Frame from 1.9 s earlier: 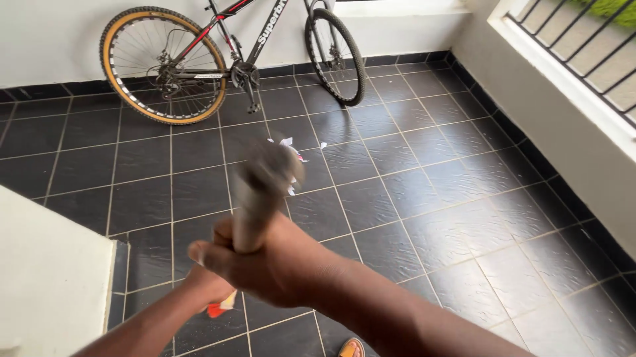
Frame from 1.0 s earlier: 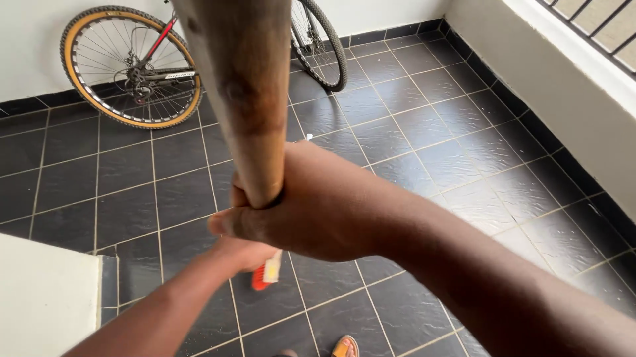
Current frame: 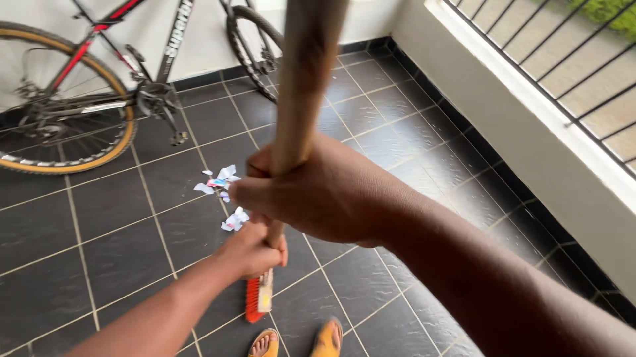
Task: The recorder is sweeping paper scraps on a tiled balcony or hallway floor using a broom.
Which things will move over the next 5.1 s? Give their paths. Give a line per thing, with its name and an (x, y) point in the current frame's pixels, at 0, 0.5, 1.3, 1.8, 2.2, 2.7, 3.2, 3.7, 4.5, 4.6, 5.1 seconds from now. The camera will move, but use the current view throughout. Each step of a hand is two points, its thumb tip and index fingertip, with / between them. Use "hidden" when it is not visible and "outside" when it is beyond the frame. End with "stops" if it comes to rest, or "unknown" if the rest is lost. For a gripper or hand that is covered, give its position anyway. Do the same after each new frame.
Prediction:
wooden broom with red bristles: (276, 230) (240, 222) (201, 193) (213, 194) (218, 182) (221, 183) (222, 180) (234, 163) (231, 162) (231, 161) (241, 161)
left hand: (271, 256)/(278, 260) (230, 264)/(228, 259) (222, 231)/(221, 221) (246, 221)/(235, 170) (245, 209)/(232, 162) (238, 220)/(234, 189) (229, 211)/(234, 200) (252, 195)/(236, 171) (247, 197)/(242, 185) (246, 200)/(243, 190) (247, 202)/(242, 212)
right hand: (227, 194)/(261, 223) (222, 237)/(222, 225) (178, 209)/(176, 200) (179, 207)/(192, 208) (191, 192)/(198, 190) (194, 185)/(201, 185) (199, 181)/(203, 184) (202, 163)/(214, 172) (194, 163)/(205, 173) (194, 164)/(205, 173) (199, 162)/(209, 171)

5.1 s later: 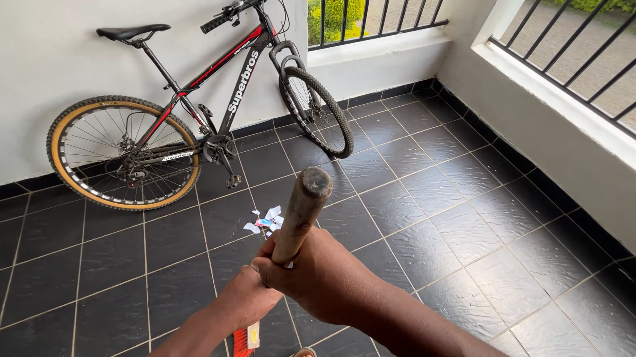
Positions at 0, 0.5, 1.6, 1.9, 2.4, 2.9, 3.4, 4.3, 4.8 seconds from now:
wooden broom with red bristles: (286, 250) (285, 251) (245, 236) (272, 212) (318, 150) (262, 154) (310, 132) (222, 129) (266, 128)
pile of white paper scraps: (266, 223) (266, 223) (266, 223) (266, 223) (266, 223) (266, 223) (266, 223) (259, 146) (256, 119)
left hand: (289, 282)/(283, 290) (292, 285)/(287, 296) (271, 258)/(263, 267) (280, 242)/(273, 250) (301, 190)/(304, 190) (270, 199)/(271, 196) (302, 189)/(303, 191) (217, 169)/(214, 169) (272, 162)/(276, 163)
right hand: (255, 273)/(262, 276) (254, 277)/(261, 281) (198, 166)/(225, 207) (250, 134)/(263, 170) (272, 140)/(291, 159) (234, 136)/(255, 136) (266, 103)/(286, 108) (196, 104)/(199, 104) (257, 84)/(257, 87)

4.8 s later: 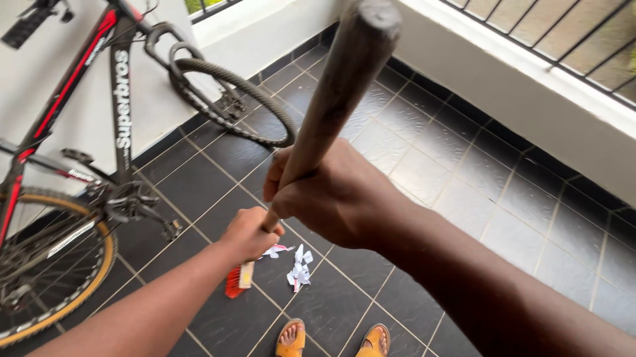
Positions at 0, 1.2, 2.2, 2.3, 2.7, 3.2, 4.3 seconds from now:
wooden broom with red bristles: (272, 218) (372, 175) (371, 173) (390, 171) (399, 210) (354, 231) (377, 290)
pile of white paper scraps: (296, 263) (355, 256) (375, 257) (376, 259) (379, 245) (384, 236) (384, 236)
left hand: (275, 234)/(279, 231) (358, 228)/(362, 228) (320, 208)/(324, 206) (337, 214)/(344, 213) (373, 229)/(379, 234) (290, 265)/(294, 270) (327, 320)/(336, 320)
right hand: (283, 211)/(277, 208) (350, 191)/(389, 211) (346, 164)/(366, 199) (370, 160)/(389, 199) (413, 156)/(430, 199) (328, 236)/(352, 268) outside

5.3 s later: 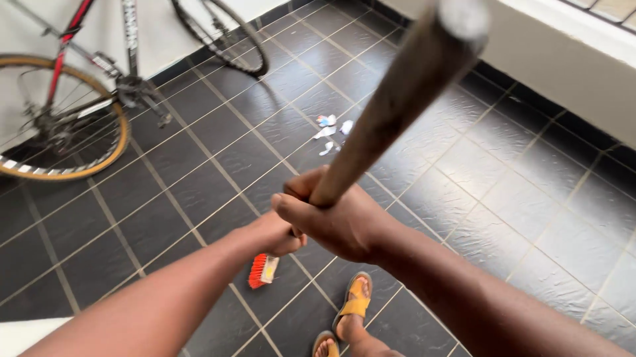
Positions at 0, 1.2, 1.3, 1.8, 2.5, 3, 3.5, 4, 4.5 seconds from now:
wooden broom with red bristles: (323, 196) (373, 271) (385, 283) (375, 346) outside outside outside outside outside
left hand: (297, 238)/(300, 239) (352, 296)/(359, 290) (370, 300)/(384, 283) outside/(353, 355) outside outside outside outside outside
right hand: (278, 200)/(304, 227) (352, 337)/outside outside outside outside unknown

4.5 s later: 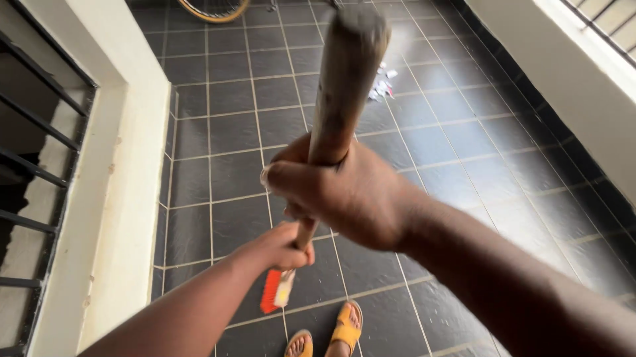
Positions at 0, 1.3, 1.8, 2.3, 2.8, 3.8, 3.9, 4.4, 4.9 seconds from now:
wooden broom with red bristles: (306, 230) (126, 328) (50, 340) outside outside outside outside outside outside
left hand: (298, 257)/(308, 257) (176, 314)/(155, 310) (147, 344)/(133, 322) outside outside outside outside outside outside
right hand: (272, 182)/(302, 209) outside outside outside outside outside outside outside outside

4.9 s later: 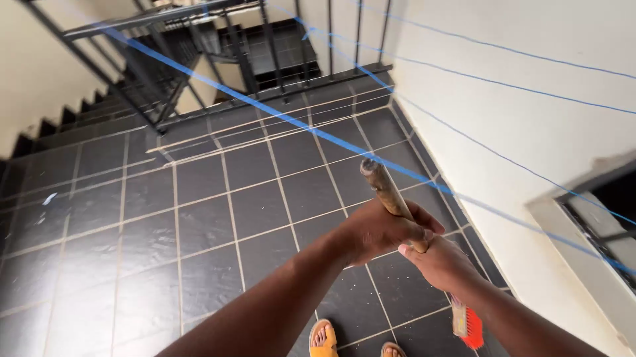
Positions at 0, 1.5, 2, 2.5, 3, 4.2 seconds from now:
wooden broom with red bristles: (407, 223) (260, 280) (240, 292) (257, 223) (279, 212) (292, 187)
left hand: (427, 239)/(438, 231) (235, 281)/(239, 266) (187, 307)/(194, 290) (240, 204)/(245, 198) (257, 194)/(259, 183) (269, 177)/(268, 167)
right hand: (400, 242)/(409, 235) (288, 277)/(293, 276) (282, 288)/(291, 290) (282, 236)/(291, 238) (306, 229)/(315, 230) (317, 198)/(319, 200)

